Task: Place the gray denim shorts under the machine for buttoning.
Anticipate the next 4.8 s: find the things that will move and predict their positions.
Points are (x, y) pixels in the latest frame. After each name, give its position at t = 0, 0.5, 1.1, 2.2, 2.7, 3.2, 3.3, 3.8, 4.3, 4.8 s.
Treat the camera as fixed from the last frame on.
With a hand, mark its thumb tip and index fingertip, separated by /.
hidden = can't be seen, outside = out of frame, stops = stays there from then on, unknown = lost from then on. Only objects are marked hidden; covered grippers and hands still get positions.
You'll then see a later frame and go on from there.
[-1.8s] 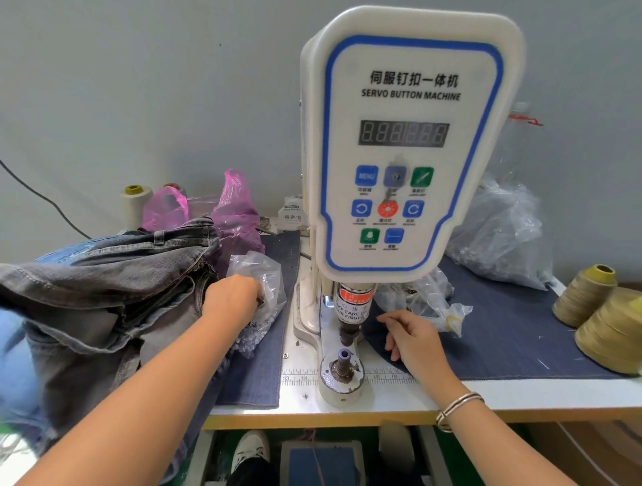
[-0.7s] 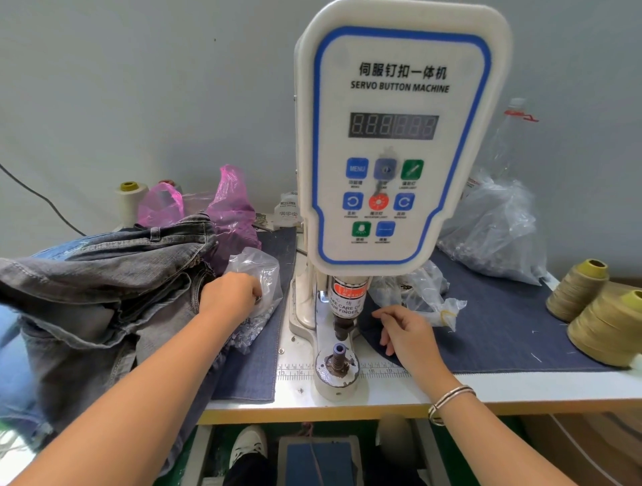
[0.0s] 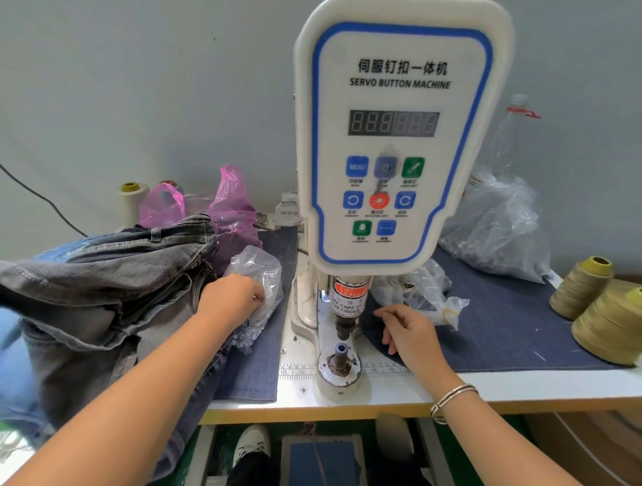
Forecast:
gray denim shorts: (118, 303) (118, 303) (118, 303) (118, 303) (118, 303) (118, 303) (118, 303) (147, 332) (163, 328) (162, 348)
small metal rivet: hidden hidden (314, 329) (341, 342) (342, 344) hidden hidden hidden hidden hidden
left hand: (248, 298)/(251, 310) (252, 295)/(258, 299) (315, 329)/(308, 331) (341, 339)/(340, 338) (342, 342)/(341, 342) (315, 319)/(322, 321) (295, 297)/(302, 296) (185, 261)/(164, 238) (245, 332)/(253, 323) (186, 291)/(184, 250)
right hand: (384, 312)/(373, 314) (384, 312)/(373, 313) (384, 311)/(374, 313) (353, 355)/(343, 345) (348, 356)/(343, 346) (368, 338)/(359, 336) (379, 334)/(369, 330) (373, 338)/(361, 339) (259, 369)/(232, 343) (227, 310)/(250, 262)

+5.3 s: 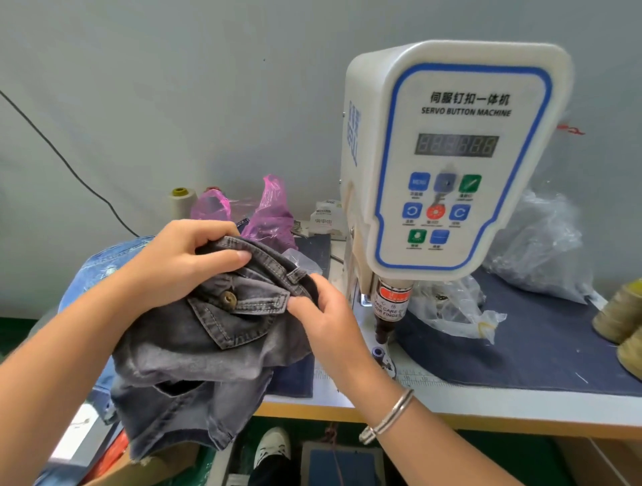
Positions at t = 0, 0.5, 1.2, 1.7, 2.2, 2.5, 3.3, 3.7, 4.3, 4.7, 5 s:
gray denim shorts: (213, 336) (229, 353) (236, 344) (191, 352) (215, 377) (246, 379) (187, 391) (249, 414) (400, 427) (387, 434) (399, 424)
left hand: (248, 255)/(249, 260) (232, 292)/(275, 242) (215, 245)/(233, 273) (232, 268)/(230, 234) (269, 257)/(266, 267) (229, 283)/(240, 300) (209, 283)/(203, 285) (220, 325)/(256, 319) (366, 372)/(381, 350) (371, 384)/(378, 343) (345, 387)/(351, 399)
right hand: (285, 299)/(274, 290) (302, 285)/(277, 302) (326, 253)/(293, 250) (254, 330)/(277, 259) (255, 315)/(258, 300) (311, 313)/(288, 293) (218, 348)/(237, 295) (326, 416)/(293, 333) (421, 421)/(416, 342) (395, 392)/(392, 401) (484, 401)/(429, 367)

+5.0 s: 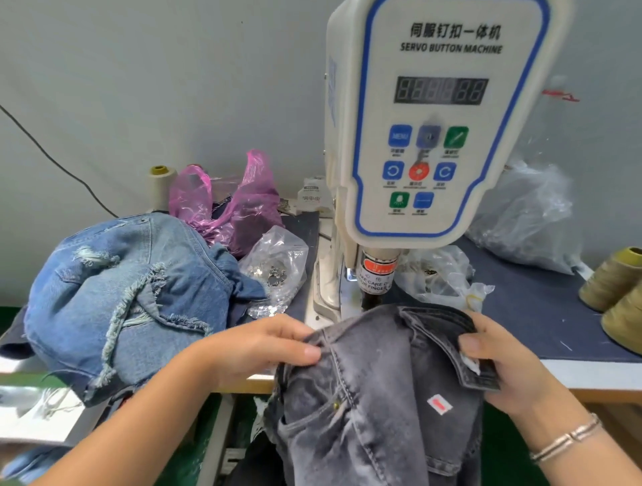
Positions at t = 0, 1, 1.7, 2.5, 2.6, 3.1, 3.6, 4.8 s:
gray denim shorts: (381, 396) (384, 400) (366, 413) (376, 413) (385, 414) (386, 403) (381, 402) (351, 402)
left hand: (329, 362)/(335, 373) (335, 363)/(352, 359) (351, 353)/(366, 349) (342, 371)/(362, 344) (342, 404)/(362, 371) (368, 342)/(376, 327) (335, 377)/(338, 369) (327, 383)/(343, 358)
right hand: (469, 370)/(414, 339) (435, 347)/(408, 330) (397, 377)/(375, 369) (429, 397)/(379, 381) (428, 343)/(382, 328) (405, 325)/(383, 307) (414, 324)/(389, 321) (388, 343)/(369, 343)

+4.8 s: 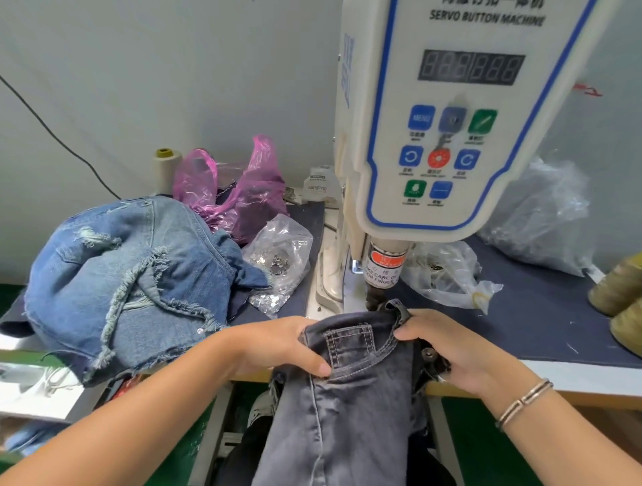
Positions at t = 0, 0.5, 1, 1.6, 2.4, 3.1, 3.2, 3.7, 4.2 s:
gray denim shorts: (351, 396) (339, 394) (346, 385) stops
left hand: (327, 375)/(345, 351) (334, 340)/(355, 312) (344, 333)/(357, 305) (335, 333)/(355, 306) (337, 331)/(351, 301) stops
right hand: (392, 338)/(372, 337) (381, 314)/(374, 320) (385, 300)/(376, 305) (378, 300)/(369, 292) (379, 304)/(374, 292) (385, 302)/(375, 290) stops

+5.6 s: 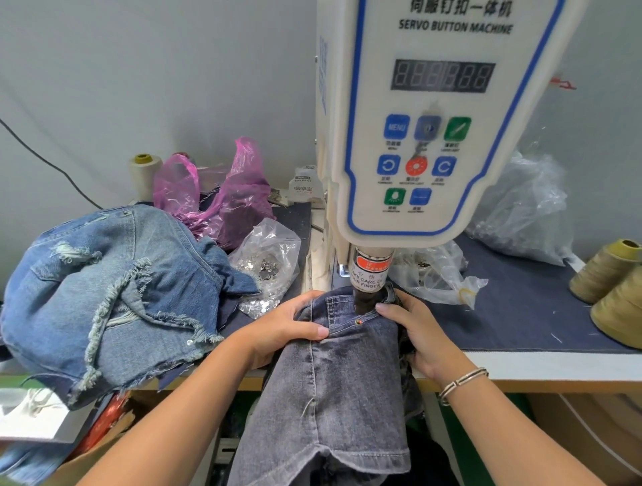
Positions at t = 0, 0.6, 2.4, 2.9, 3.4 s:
gray denim shorts: (336, 386) (343, 389) (46, 198) (168, 273) (178, 269)
small metal rivet: (359, 323) (354, 372) hidden hidden hidden
left hand: (330, 337)/(339, 302) (328, 336)/(334, 341) unknown
right hand: (372, 305)/(363, 291) (380, 334)/(359, 339) (194, 230)/(215, 203) (223, 274)/(237, 231) unknown

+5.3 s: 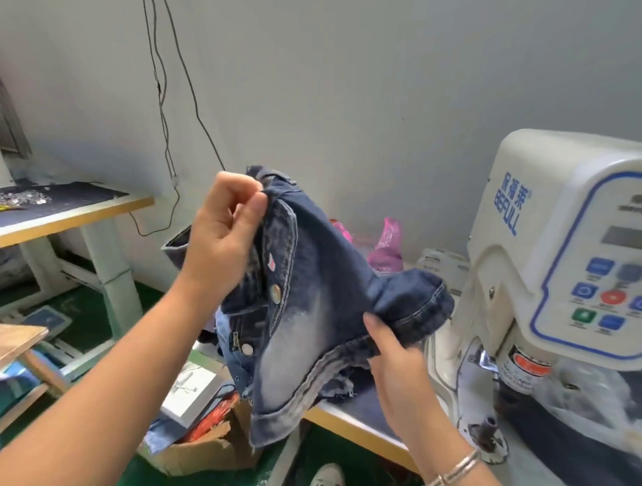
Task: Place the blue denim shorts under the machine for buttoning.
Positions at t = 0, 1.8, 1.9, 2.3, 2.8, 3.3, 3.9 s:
dark blue faded denim shorts: (306, 306) (311, 303) (303, 307) (311, 315) (306, 324) (306, 323) (302, 328)
left hand: (267, 192)/(267, 190) (250, 232)/(238, 237) (253, 247)/(233, 249) (295, 267)/(297, 243) (328, 298)/(319, 247) (330, 278)/(325, 253) (357, 301)/(357, 274)

